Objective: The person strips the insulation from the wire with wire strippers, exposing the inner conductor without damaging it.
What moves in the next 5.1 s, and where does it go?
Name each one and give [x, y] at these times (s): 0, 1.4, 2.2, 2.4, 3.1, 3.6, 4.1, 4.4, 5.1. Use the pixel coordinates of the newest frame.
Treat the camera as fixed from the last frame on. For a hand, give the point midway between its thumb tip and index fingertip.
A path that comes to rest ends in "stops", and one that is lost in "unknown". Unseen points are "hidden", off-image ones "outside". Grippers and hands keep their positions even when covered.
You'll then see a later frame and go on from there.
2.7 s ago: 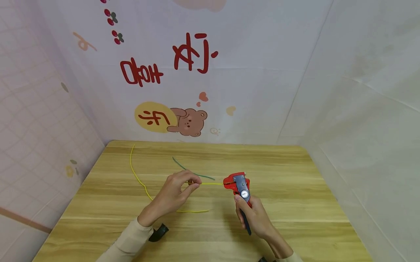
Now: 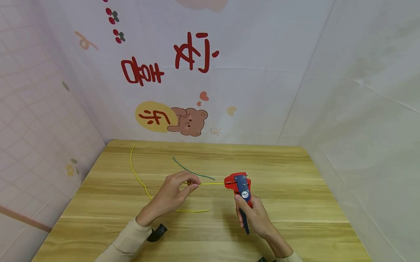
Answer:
left hand: [199, 188] [195, 188] [195, 188] [194, 188] [193, 188] [193, 189] [193, 191] [193, 191] [193, 195]

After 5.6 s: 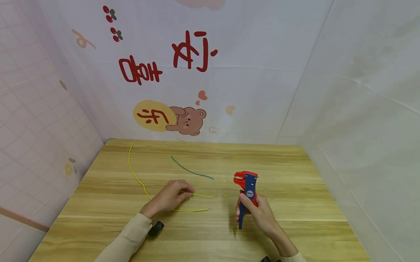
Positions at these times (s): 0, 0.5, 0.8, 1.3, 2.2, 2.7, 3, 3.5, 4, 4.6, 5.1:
left hand: [191, 196] [188, 199] [186, 198] [185, 199] [189, 190] [191, 180] [192, 175] [194, 173] [192, 179] [190, 180] [190, 172]

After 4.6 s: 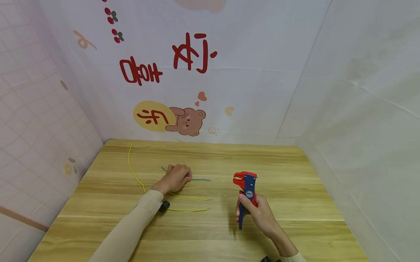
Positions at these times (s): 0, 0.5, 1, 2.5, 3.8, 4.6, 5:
red and blue wire stripper: [250, 192] [250, 192] [249, 192] [243, 192] [239, 194] stops
short green wire: [189, 179] [188, 172] [187, 172] [193, 179] [197, 181] stops
left hand: [190, 181] [190, 173] [190, 173] [196, 183] [202, 186] stops
right hand: [239, 203] [239, 203] [237, 203] [233, 204] [229, 207] stops

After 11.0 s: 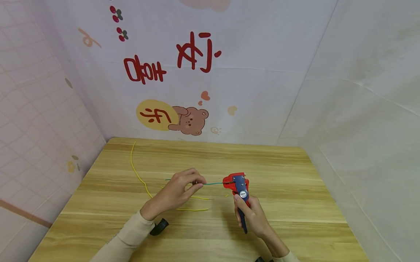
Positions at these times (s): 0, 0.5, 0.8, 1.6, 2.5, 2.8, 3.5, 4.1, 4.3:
red and blue wire stripper: [242, 192] [242, 192] [242, 192] [251, 190] [248, 191] [246, 190] [250, 189] [255, 188] [257, 188]
short green wire: [199, 184] [199, 184] [199, 184] [193, 182] [192, 182] [191, 182] stops
left hand: [204, 188] [203, 188] [203, 189] [197, 186] [196, 187] [194, 186] [192, 185] stops
right hand: [235, 206] [235, 206] [235, 206] [243, 202] [239, 203] [236, 202] [239, 200] [244, 198] [246, 198]

